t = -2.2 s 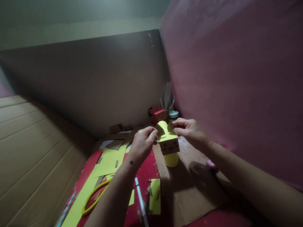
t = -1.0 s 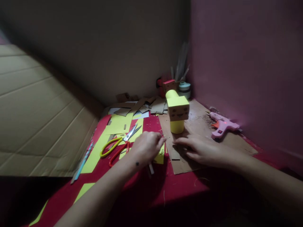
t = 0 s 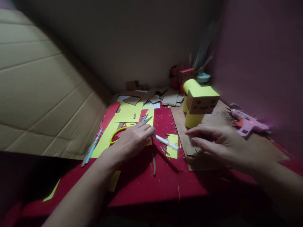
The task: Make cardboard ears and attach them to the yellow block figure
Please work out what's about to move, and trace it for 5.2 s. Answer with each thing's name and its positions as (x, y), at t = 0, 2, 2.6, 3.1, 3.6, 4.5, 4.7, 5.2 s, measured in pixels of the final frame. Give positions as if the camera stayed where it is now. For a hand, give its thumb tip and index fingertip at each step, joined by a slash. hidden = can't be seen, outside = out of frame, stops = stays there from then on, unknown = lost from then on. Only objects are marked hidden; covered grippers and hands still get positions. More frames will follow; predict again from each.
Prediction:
white marker with green tip: (165, 141) (233, 168) (220, 169) (217, 172) (218, 173) (223, 164) (224, 163) (235, 162)
small yellow paper rectangle: (172, 146) (172, 146) (177, 142) (159, 161) hidden hidden hidden hidden
left hand: (151, 134)/(153, 139) (193, 158)/(196, 147) (176, 149)/(179, 138) (151, 186)/(159, 169) (142, 198)/(147, 181) (190, 164)/(194, 147) (186, 159)/(193, 147) (184, 157)/(188, 146)
right hand: (191, 140)/(184, 137) (210, 157)/(202, 156) (203, 156)/(193, 151) (204, 159)/(191, 154) (209, 159)/(193, 154) (211, 150)/(196, 146) (213, 149)/(199, 142) (214, 152)/(203, 143)

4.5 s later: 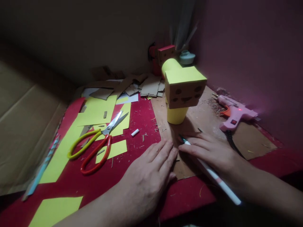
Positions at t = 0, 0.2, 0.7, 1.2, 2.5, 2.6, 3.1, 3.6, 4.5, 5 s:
small triangular cardboard ear: (177, 156) (174, 157) (171, 153) (172, 150) (172, 154) stops
white marker with green tip: (211, 172) (211, 168) (222, 167) (225, 157) (209, 152) (208, 152) (207, 155) stops
left hand: (173, 173)/(177, 151) (168, 168)/(176, 150) (165, 167)/(170, 151) (171, 177)/(176, 161) (174, 180)/(174, 156) (175, 179)/(173, 156) (174, 174)/(173, 156) (175, 177)/(173, 157) (173, 177)/(173, 157) (173, 174)/(173, 156)
right hand: (196, 156)/(179, 151) (199, 153)/(182, 145) (201, 158)/(187, 149) (186, 150)/(177, 146) (178, 145)/(176, 147) (178, 146)/(176, 147) stops

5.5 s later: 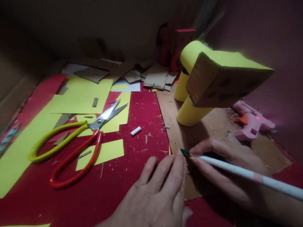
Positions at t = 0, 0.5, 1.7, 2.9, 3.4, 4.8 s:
right hand: (196, 156)/(196, 159) (197, 156)/(199, 161) (202, 158)/(202, 168) (204, 157)/(204, 168) (197, 156)/(196, 162) (194, 158)/(195, 162)

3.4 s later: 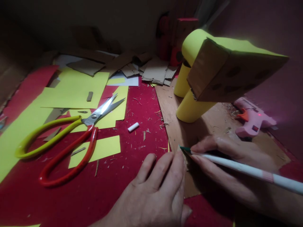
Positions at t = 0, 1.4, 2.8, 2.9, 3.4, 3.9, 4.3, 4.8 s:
white marker with green tip: (243, 168) (242, 168) (242, 167) (242, 167) (250, 162) (249, 166) (246, 167) (247, 168)
right hand: (197, 154)/(196, 159) (194, 155)/(194, 159) (194, 153)/(193, 157) (193, 153)/(193, 156) (204, 151)/(206, 160) (198, 152)/(199, 159) (197, 153)/(197, 160) (201, 155)/(204, 165)

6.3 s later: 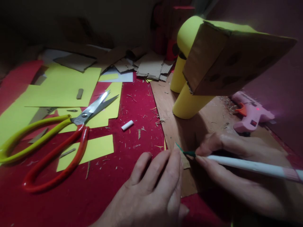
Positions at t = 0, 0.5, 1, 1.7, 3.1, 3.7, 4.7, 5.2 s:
right hand: (202, 153)/(204, 165) (204, 153)/(206, 166) (205, 153)/(206, 166) (204, 154)/(207, 167) (205, 156)/(209, 170) (204, 156)/(208, 169) (200, 154)/(203, 165) (204, 156)/(209, 169)

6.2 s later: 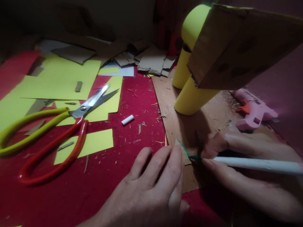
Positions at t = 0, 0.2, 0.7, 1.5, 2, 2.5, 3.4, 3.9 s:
right hand: (207, 154)/(212, 168) (208, 154)/(215, 170) (209, 154)/(213, 165) (211, 156)/(216, 172) (209, 155)/(214, 169) (210, 156)/(213, 171) (211, 156)/(214, 169) (213, 158)/(217, 175)

